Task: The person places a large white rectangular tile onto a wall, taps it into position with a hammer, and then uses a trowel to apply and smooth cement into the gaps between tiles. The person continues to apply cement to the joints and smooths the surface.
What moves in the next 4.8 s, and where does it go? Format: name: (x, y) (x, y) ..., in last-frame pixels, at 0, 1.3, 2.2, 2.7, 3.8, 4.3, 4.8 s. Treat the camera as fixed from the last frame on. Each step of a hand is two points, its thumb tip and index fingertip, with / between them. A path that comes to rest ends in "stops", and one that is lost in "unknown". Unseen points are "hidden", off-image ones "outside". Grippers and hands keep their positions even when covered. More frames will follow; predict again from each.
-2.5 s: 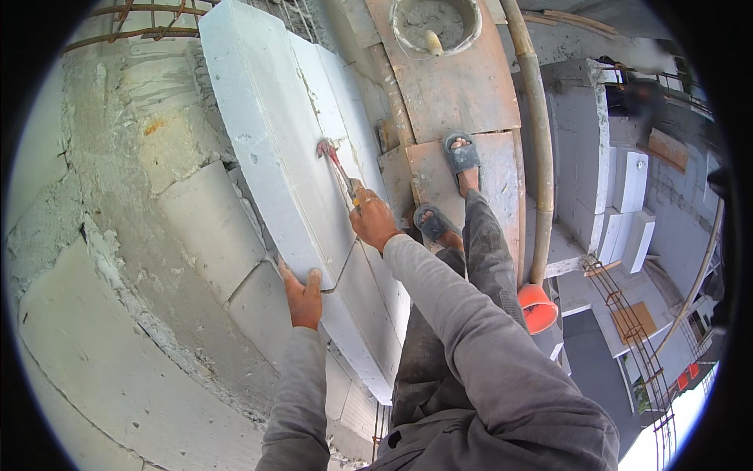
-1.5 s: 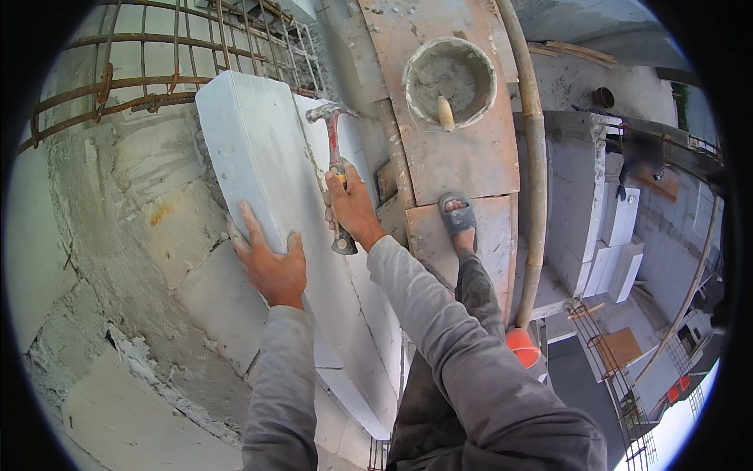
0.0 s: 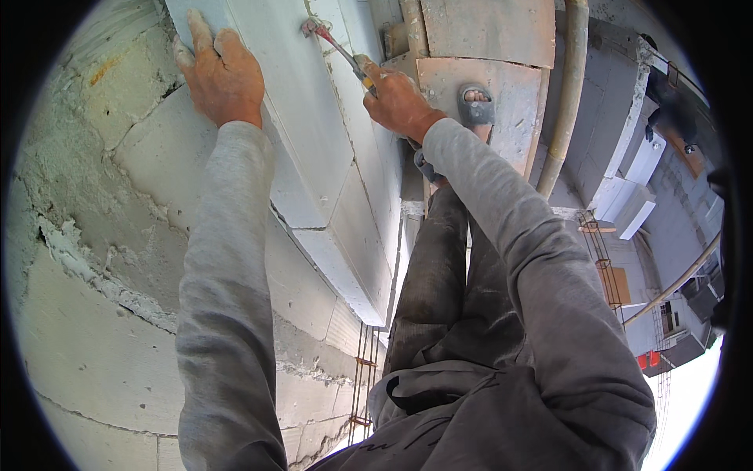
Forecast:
claw hammer with red and yellow handle: (356, 68) (377, 180) (326, 25) (334, 17) (339, 10) (386, 188) (402, 181)
left hand: (239, 33)/(193, 18) (247, 13)/outside (253, 42)/(191, 19) (255, 49)/(194, 21) (246, 31)/(186, 12) (233, 10)/(184, 9) (259, 60)/(190, 46)
right hand: (369, 95)/(365, 60) (367, 194)/(368, 185) (324, 30)/(329, 30) (319, 25)/(327, 28) (340, 37)/(350, 13) (397, 216)/(398, 183) (383, 199)/(384, 187)

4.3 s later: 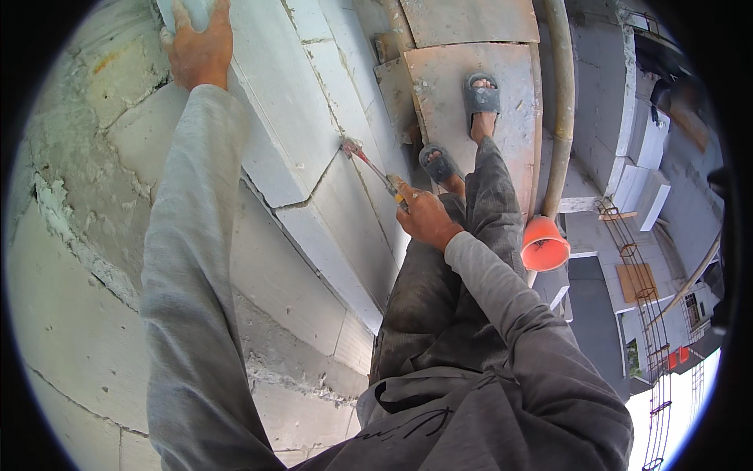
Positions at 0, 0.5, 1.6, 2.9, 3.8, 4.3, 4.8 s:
claw hammer with red and yellow handle: (384, 178) (396, 164) (328, 82) outside (394, 96) (387, 158) (467, 62)
left hand: (216, 10)/(176, 14) (239, 48)/(180, 43) (251, 74)/(189, 58) (254, 92)/(215, 68) (245, 69)/(205, 56) (239, 65)/(201, 55) (234, 75)/(201, 60)
right hand: (398, 207)/(395, 171) (378, 184)/(380, 174) (324, 87)/(330, 93) outside (378, 102)/(392, 115) (368, 165)/(371, 175) (475, 89)/(480, 71)

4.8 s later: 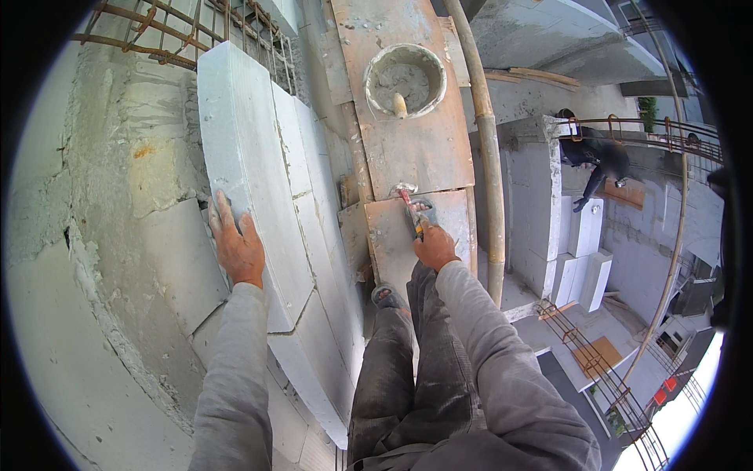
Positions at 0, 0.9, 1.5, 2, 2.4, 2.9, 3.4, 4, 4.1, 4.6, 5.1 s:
claw hammer with red and yellow handle: (414, 214) (433, 186) stops
trowel with wooden handle: (399, 95) (402, 88) (411, 92) (399, 102) (414, 93) (402, 259) (320, 314) (318, 297) (318, 302) (317, 294) (327, 303)
left hand: (241, 216)/(217, 192) (238, 256)/(207, 240) (241, 260)/(210, 242) (236, 258)/(206, 242) (234, 251)/(205, 231) (239, 216)/(212, 193) (234, 199)/(209, 178) stops
right hand: (419, 238)/(424, 221) (398, 112)/(409, 102) (428, 107)/(438, 104) (405, 121)/(412, 122) (415, 130)/(415, 122) (418, 287)/(417, 271) (345, 347)/(347, 325) (349, 328)/(347, 306) (350, 331)/(347, 309) (345, 322)/(345, 301) (350, 333)/(353, 314)

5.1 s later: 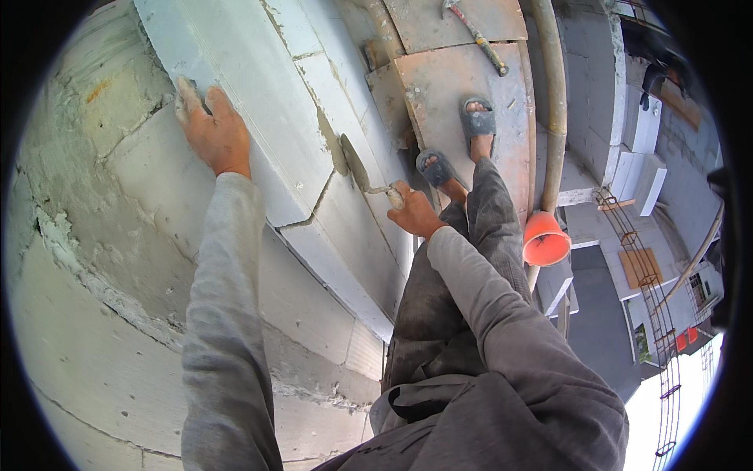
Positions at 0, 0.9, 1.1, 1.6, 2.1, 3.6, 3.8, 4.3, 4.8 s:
trowel with wooden handle: (361, 178) (350, 263) (340, 250) (366, 233) (353, 250) outside outside (396, 211) (367, 212)
left hand: (214, 85)/(179, 80) (199, 176)/(181, 155) (265, 281)/(252, 262) (358, 304)/(337, 297) (366, 303)/(345, 297) (350, 294)/(330, 285) (351, 286)/(332, 276) (370, 252)/(336, 261) (379, 251)/(349, 257)
right hand: (392, 211)/(394, 187) (413, 272)/(401, 246) (401, 258)/(380, 233) (420, 267)/(402, 234) (397, 273)/(395, 240) outside outside (463, 262)/(449, 234) (429, 248)/(418, 231)

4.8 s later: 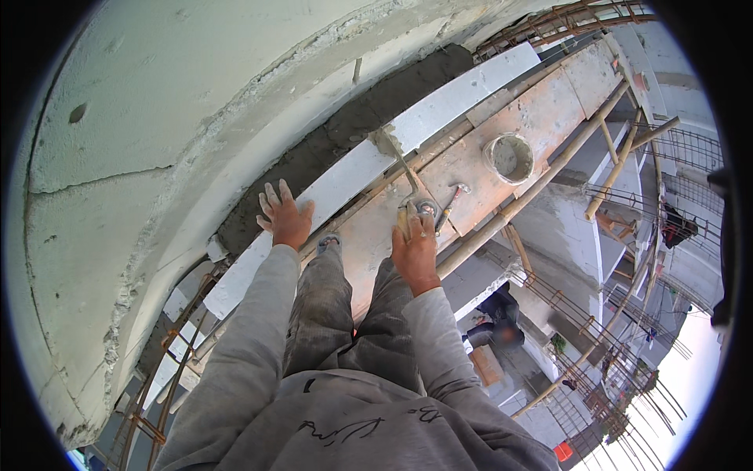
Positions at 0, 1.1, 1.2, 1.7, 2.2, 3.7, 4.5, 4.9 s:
trowel with wooden handle: (406, 171) (411, 171) (411, 171) (410, 177) (388, 176) (384, 173) (388, 170) (507, 160)
left hand: (310, 205)/(280, 181) (313, 209)/(289, 189) (312, 210)/(289, 189) (312, 209)/(289, 191) (311, 209)/(287, 190) (283, 176)/(268, 158) (256, 189)/(248, 166) (249, 198)/(238, 179)
right hand: (397, 228)/(409, 212) (409, 231)/(420, 208) (410, 232)/(420, 209) (417, 226)/(418, 210) (397, 211)/(389, 222) (385, 203)/(370, 201) (398, 205)/(386, 201) (503, 174)/(505, 178)

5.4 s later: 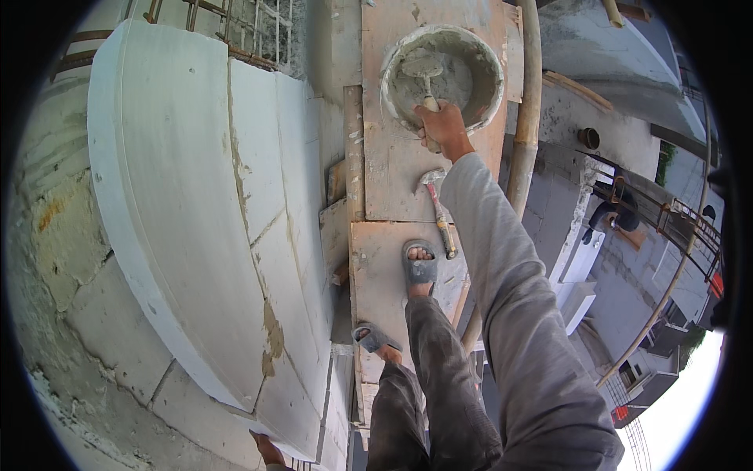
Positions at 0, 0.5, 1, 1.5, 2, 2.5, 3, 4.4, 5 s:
trowel with wooden handle: (426, 75) (462, 161) (293, 365) (278, 356) (284, 355) (276, 400) (272, 405) (281, 344) (281, 326)
left hand: (264, 432)/(249, 419) (265, 431)/(252, 414) (261, 423)/(250, 404) (257, 411)/(240, 396) (255, 413)/(241, 397) (263, 413)/(249, 396) (261, 406)/(244, 391) (260, 414)/(255, 402) (260, 413)/(252, 400)
right hand: (416, 106)/(420, 112) (440, 207)/(448, 191) (321, 386)/(324, 373) (315, 384)/(313, 373) (309, 384)/(309, 367) (308, 424)/(305, 405) (308, 438)/(309, 417) (307, 377)/(308, 370) (305, 362)/(307, 353)

